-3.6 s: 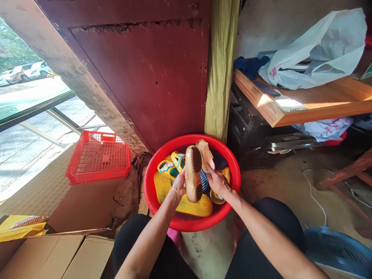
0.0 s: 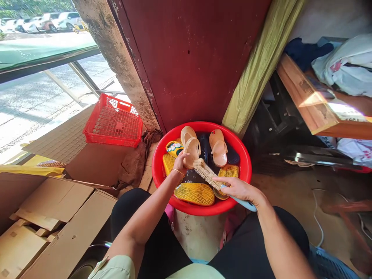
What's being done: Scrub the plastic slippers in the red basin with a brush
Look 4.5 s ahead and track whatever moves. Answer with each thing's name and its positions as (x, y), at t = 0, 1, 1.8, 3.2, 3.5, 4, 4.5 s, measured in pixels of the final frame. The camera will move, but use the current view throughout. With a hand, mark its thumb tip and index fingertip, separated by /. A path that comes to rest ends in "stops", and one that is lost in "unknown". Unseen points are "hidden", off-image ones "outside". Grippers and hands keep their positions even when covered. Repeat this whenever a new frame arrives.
scrub brush with light blue handle: (220, 184) (224, 174) (223, 174) (231, 166) (231, 165) (212, 172) (219, 165)
beige plastic clog: (191, 146) (193, 152) (190, 149) (201, 142) stops
yellow slipper with blue insole: (227, 177) (227, 177) (227, 177) (224, 180) (221, 179) (198, 157) (204, 161)
left hand: (190, 155)/(190, 150) (194, 162)/(192, 164) (186, 155)/(196, 162) (226, 199)/(217, 174) (222, 181)/(219, 176) (197, 160)/(195, 155) (194, 159)/(196, 159)
right hand: (225, 191)/(211, 180) (227, 180)/(220, 169) (225, 180)/(218, 168) (230, 171)/(228, 159) (230, 170)/(228, 160) (215, 179)/(212, 165) (218, 172)/(215, 160)

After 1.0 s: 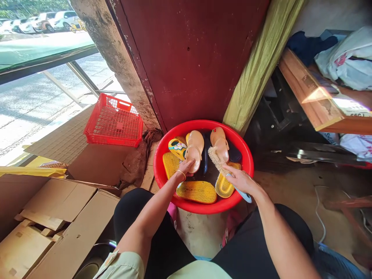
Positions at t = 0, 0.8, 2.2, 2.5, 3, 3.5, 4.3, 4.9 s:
scrub brush with light blue handle: (226, 172) (224, 172) (233, 164) (232, 163) (214, 171) (220, 163) (198, 177) (216, 167)
beige plastic clog: (194, 150) (192, 147) (204, 141) stops
yellow slipper with blue insole: (227, 181) (227, 181) (227, 178) (223, 177) (201, 156) (211, 159) (213, 163) (210, 167)
left hand: (196, 160)/(194, 163) (187, 153)/(198, 160) (228, 197)/(219, 172) (224, 179)/(221, 174) (198, 158)/(197, 154) (196, 158)/(197, 157) (185, 154)/(197, 157) (206, 170)/(208, 163)
right hand: (229, 178)/(222, 167) (227, 178)/(220, 167) (232, 169)/(230, 157) (232, 168)/(230, 158) (217, 177)/(214, 164) (220, 170)/(217, 158) (203, 186)/(197, 172) (215, 173)/(214, 160)

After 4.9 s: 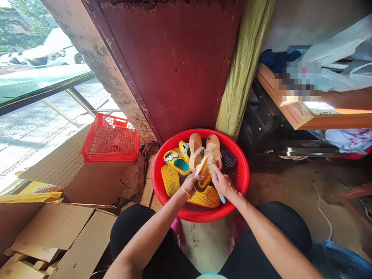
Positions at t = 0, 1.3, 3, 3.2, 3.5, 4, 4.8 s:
scrub brush with light blue handle: (214, 172) (227, 163) (202, 177) (201, 178) (215, 169) (225, 169) (215, 173)
yellow slipper with blue insole: (202, 172) (207, 173) (211, 179) (212, 176) (209, 178) (213, 180) (209, 177)
left hand: (204, 176)/(205, 169) (206, 189)/(207, 180) (202, 195)/(203, 182) (201, 189)/(198, 189) (204, 193)/(204, 179) (205, 191)/(208, 182) (202, 180)/(199, 182)
right hand: (213, 178)/(211, 166) (224, 172)/(222, 162) (211, 189)/(205, 177) (210, 192)/(203, 178) (217, 182)/(213, 170) (223, 176)/(219, 166) (224, 185)/(217, 173)

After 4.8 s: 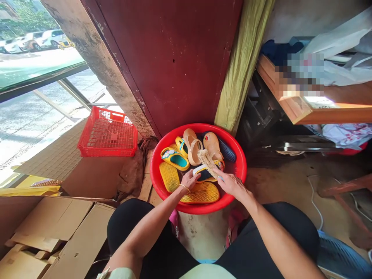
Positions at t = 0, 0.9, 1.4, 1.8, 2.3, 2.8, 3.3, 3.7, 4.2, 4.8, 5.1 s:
scrub brush with light blue handle: (213, 167) (205, 179) (207, 185) (231, 174) (230, 174) (230, 173) (207, 175) (215, 163) (209, 177) (208, 179) (210, 185)
yellow slipper with blue insole: (206, 171) (192, 146) (192, 152) (183, 141) (181, 151) stops
plain yellow clog: (201, 193) (201, 193) (201, 193) (201, 193) (201, 193) (206, 183) (196, 166) (199, 169) (184, 155) (194, 158) (188, 155)
left hand: (199, 174)/(197, 177) (187, 161)/(185, 161) (188, 162)/(187, 163) (172, 151)/(174, 153) (193, 170)/(188, 158) (204, 198)/(207, 178) (200, 173)/(199, 164) (200, 173)/(200, 167) (176, 152)/(189, 155) (190, 156)/(194, 157) (184, 153)/(191, 154)
right hand: (221, 179)/(214, 168) (207, 182)/(202, 171) (204, 186)/(199, 178) (227, 175)/(224, 166) (228, 174)/(224, 164) (228, 174)/(224, 164) (211, 180)/(206, 168) (215, 170)/(213, 159) (211, 183)/(205, 171) (203, 176)/(199, 167) (207, 187)/(200, 177)

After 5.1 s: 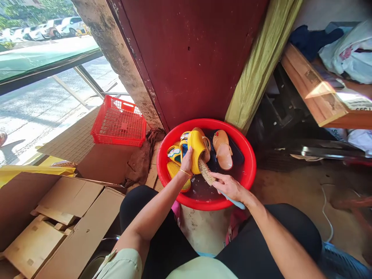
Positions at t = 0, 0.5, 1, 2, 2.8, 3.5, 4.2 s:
scrub brush with light blue handle: (216, 183) (218, 178) (221, 177) (236, 162) (217, 175) (206, 162) (227, 156)
yellow slipper with blue insole: (185, 144) (185, 144) (185, 144) (185, 144) (185, 144) (198, 154) (206, 163)
plain yellow clog: (196, 150) (198, 148) (206, 150) hidden (223, 158) stops
left hand: (191, 148)/(198, 149) (195, 147)/(198, 146) (201, 148)/(203, 148) unknown
right hand: (213, 185)/(206, 174) (212, 175)/(208, 165) (213, 172)/(210, 162) (232, 163)/(234, 153) (216, 177)/(211, 169) (210, 173)/(205, 161) (227, 166)/(225, 155)

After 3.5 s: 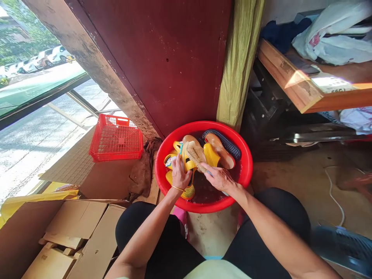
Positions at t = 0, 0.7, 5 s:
scrub brush with light blue handle: (202, 164) (222, 154) (217, 174)
yellow slipper with blue insole: (187, 158) (196, 164) (195, 162)
left hand: (189, 170)/(181, 153) (192, 174)/(189, 159) (194, 160)/(197, 160)
right hand: (207, 173)/(201, 162) (224, 164)/(221, 153) (215, 176)/(212, 165)

